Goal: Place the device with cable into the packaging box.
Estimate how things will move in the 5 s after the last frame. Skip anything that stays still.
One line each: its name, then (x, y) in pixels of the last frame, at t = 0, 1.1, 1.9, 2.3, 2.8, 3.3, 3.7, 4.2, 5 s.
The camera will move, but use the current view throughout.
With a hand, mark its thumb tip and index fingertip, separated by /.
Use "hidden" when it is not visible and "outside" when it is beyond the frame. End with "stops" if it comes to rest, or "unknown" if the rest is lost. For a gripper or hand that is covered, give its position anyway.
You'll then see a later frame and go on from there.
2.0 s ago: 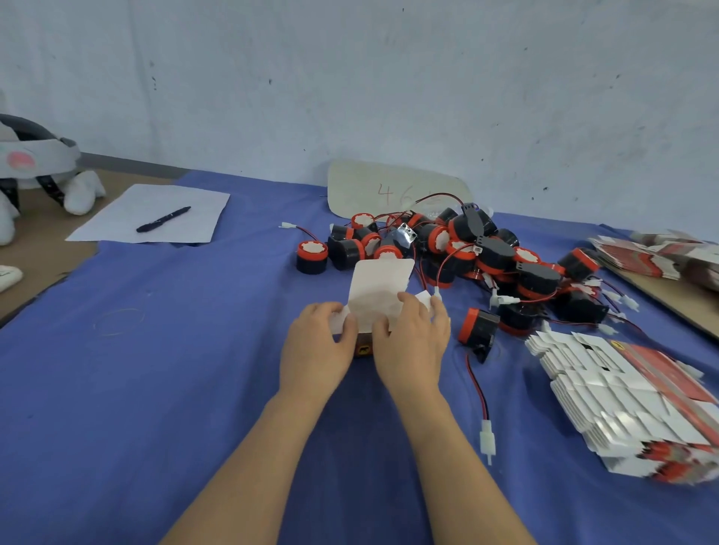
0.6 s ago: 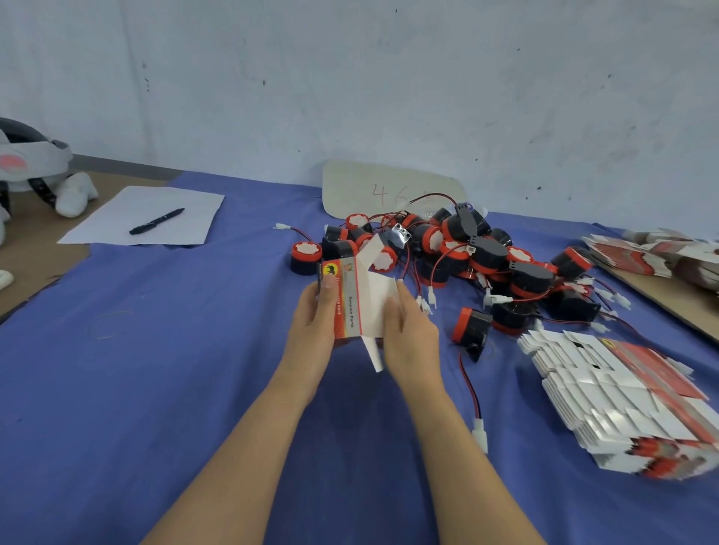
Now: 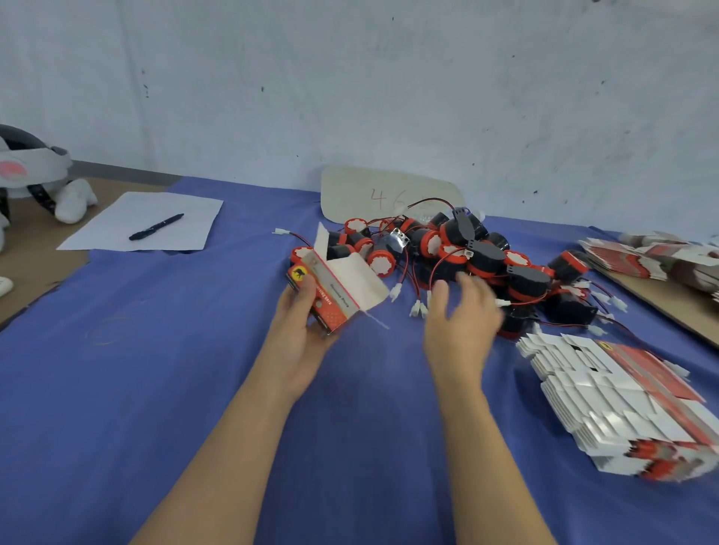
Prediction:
red and white packaging box: (329, 292) (360, 343) (362, 343) (349, 335) (362, 335) stops
black and red round device with cable: hidden (357, 325) (362, 309) (345, 329) (349, 320) (342, 324) (342, 324) (352, 327) (351, 329)
left hand: (314, 274)/(328, 261) (363, 366)/(357, 331) (363, 355)/(339, 318) (364, 355)/(346, 330) (354, 314)/(336, 325) (350, 322)/(335, 335) (356, 322)/(334, 337) (361, 323)/(331, 318) (362, 323)/(331, 318)
right hand: (442, 285)/(446, 282) (387, 300)/(366, 295) (378, 275)/(373, 291) (359, 307)/(367, 315) (433, 303)/(422, 300) (344, 321)/(340, 321) (357, 311)/(367, 312) (387, 299)/(394, 297) (380, 304)/(388, 332)

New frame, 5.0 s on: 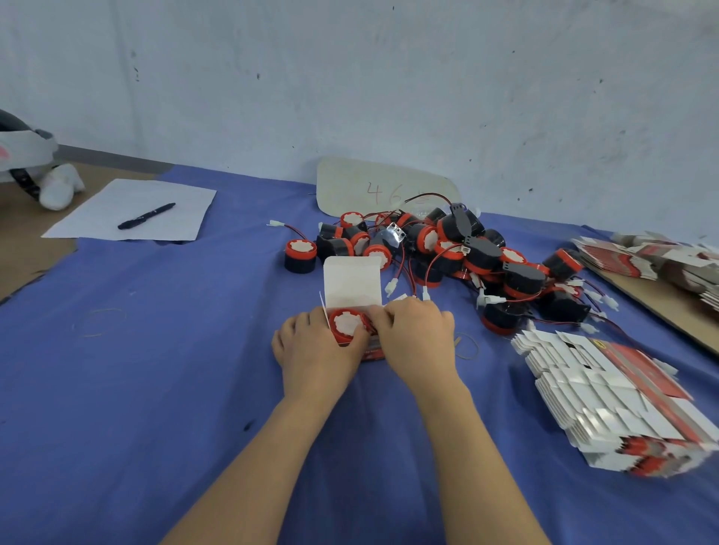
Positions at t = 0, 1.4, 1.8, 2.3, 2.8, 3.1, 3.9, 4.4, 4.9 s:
right hand: (377, 299)/(384, 328) (385, 323)/(379, 336) (391, 334)/(378, 319) (395, 323)/(378, 324) (402, 327)/(387, 314) (405, 325)/(381, 323) (387, 325)/(381, 317) (407, 315)/(403, 314) (386, 311)/(389, 316)

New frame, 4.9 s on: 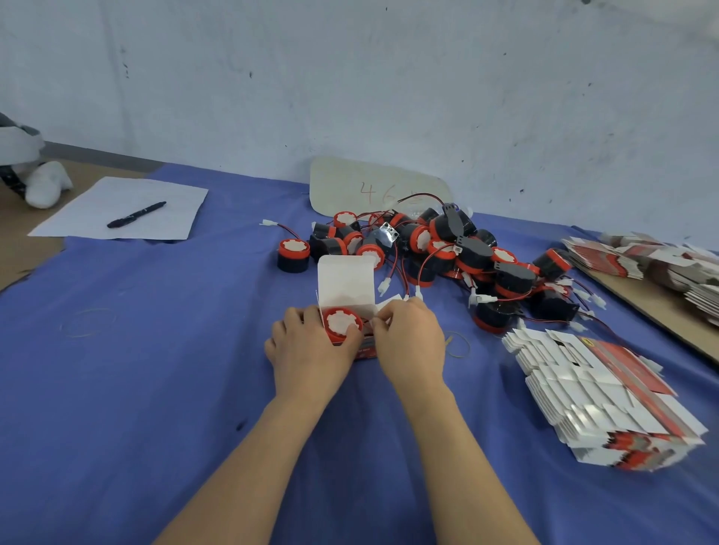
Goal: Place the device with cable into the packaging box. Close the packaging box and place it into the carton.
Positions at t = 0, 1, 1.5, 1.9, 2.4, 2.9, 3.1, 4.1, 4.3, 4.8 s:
red and white packaging box: (356, 336) (358, 331) (360, 335) (359, 334) (358, 332) (368, 309) (370, 312) (378, 317) stops
left hand: (352, 317)/(316, 309) (339, 317)/(348, 301) (361, 340)/(362, 316) (353, 323)/(359, 313) (342, 319)/(345, 316) (349, 311)/(340, 283) (354, 312)/(343, 285) (346, 308)/(350, 288) (350, 309)/(349, 287) (351, 317)/(347, 289)
right hand: (379, 310)/(382, 316) (377, 323)/(383, 303) (377, 331)/(372, 307) (369, 332)/(365, 307) (382, 322)/(370, 317) (378, 314)/(394, 288) (380, 314)/(387, 292) (364, 322)/(381, 301) (368, 324)/(370, 310) (366, 329)/(376, 305)

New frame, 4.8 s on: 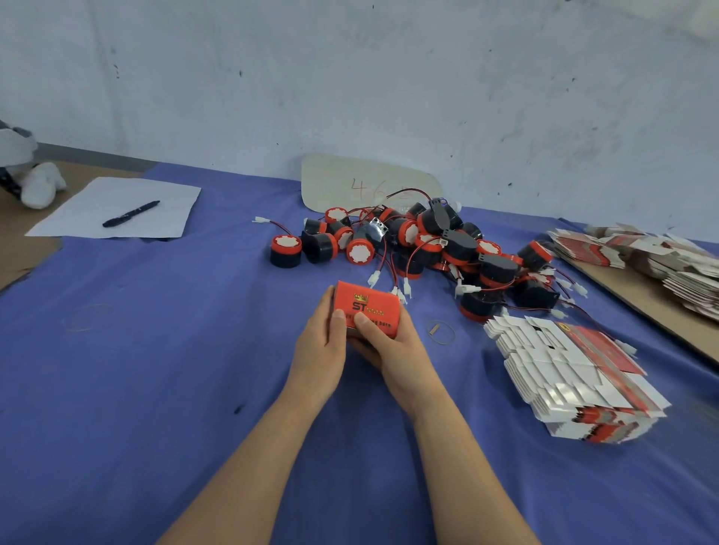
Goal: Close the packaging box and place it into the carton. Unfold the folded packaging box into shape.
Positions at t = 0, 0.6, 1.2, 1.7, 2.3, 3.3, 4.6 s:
red and white packaging box: (366, 310) outside hidden hidden hidden hidden hidden
red and white packaging box: (577, 362) (577, 362) (577, 362) (578, 355) (658, 346) (330, 259) (348, 305)
left hand: (340, 306)/(337, 280) (700, 247)/(702, 224) outside (533, 356)/(509, 339) (534, 354)/(514, 336) (296, 241)/(292, 237) (336, 272)/(322, 250)
right hand: (355, 318)/(364, 295) outside outside (601, 375)/(644, 392) (693, 385)/(706, 382) (358, 252)/(355, 255) (369, 302)/(353, 274)

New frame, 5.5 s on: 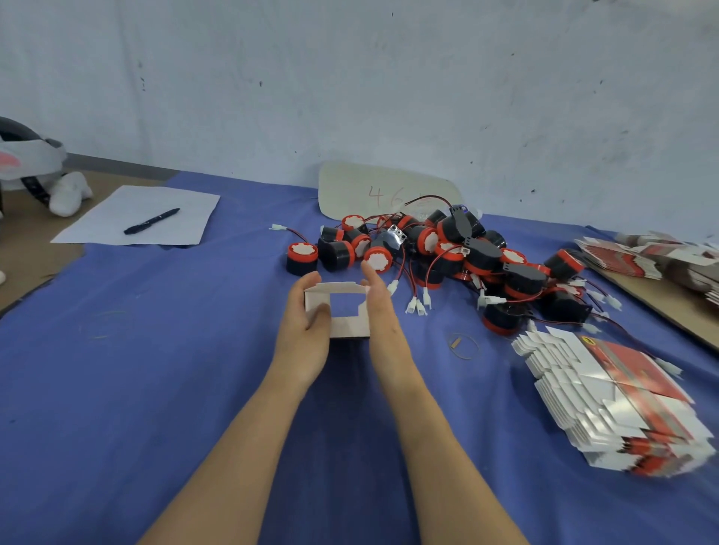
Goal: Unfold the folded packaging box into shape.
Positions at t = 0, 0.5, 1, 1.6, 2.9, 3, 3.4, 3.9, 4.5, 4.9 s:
red and white packaging box: (339, 310) (351, 322) (343, 319) (352, 321) (351, 333) (348, 333) (346, 335) (345, 338) (355, 349) (337, 340)
left hand: (320, 301)/(319, 269) (328, 310)/(339, 277) (312, 300)/(334, 274) (326, 287)/(337, 272) (317, 326)/(333, 295) (316, 324)/(334, 298) (317, 281)/(343, 298) (307, 310)/(328, 300) (354, 324)/(351, 308) (277, 279)/(316, 289)
right hand: (366, 282)/(361, 260) (364, 310)/(350, 290) (342, 315)/(342, 289) (366, 291)/(352, 294) (364, 307)/(350, 323) (374, 287)/(373, 309) (370, 292)/(364, 285) (358, 316)/(334, 299) (350, 323)/(352, 306) (330, 331)/(333, 307)

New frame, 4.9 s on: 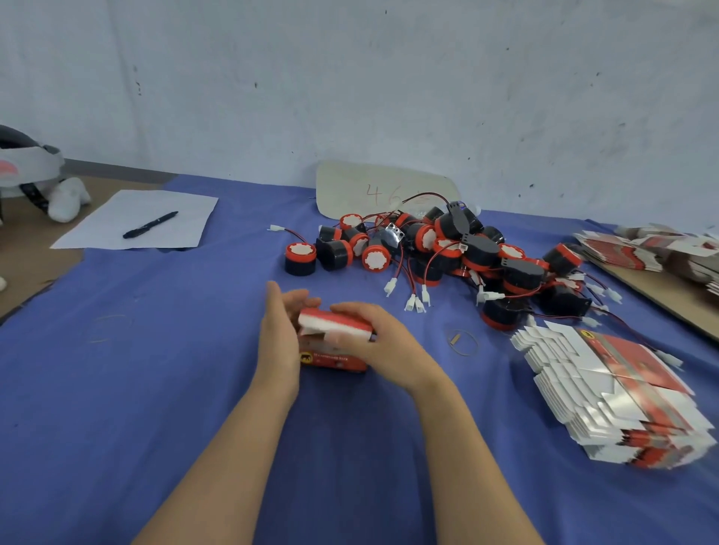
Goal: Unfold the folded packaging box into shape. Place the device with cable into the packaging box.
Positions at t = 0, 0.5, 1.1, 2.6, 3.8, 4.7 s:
red and white packaging box: (335, 339) (332, 322) (336, 306) (312, 316) (313, 318) (334, 333)
black and red round device with cable: hidden hidden hidden (387, 237) (388, 278) (331, 319)
left hand: (274, 280)/(313, 289) (279, 277)/(323, 289) (290, 279)/(315, 274) (285, 305)/(221, 282) (274, 306)/(272, 292) (289, 306)/(302, 296)
right hand: (327, 331)/(330, 307) (374, 293)/(364, 293) (381, 283)/(364, 298) (376, 293)/(385, 271) (405, 317)/(405, 310) (370, 278)/(366, 270)

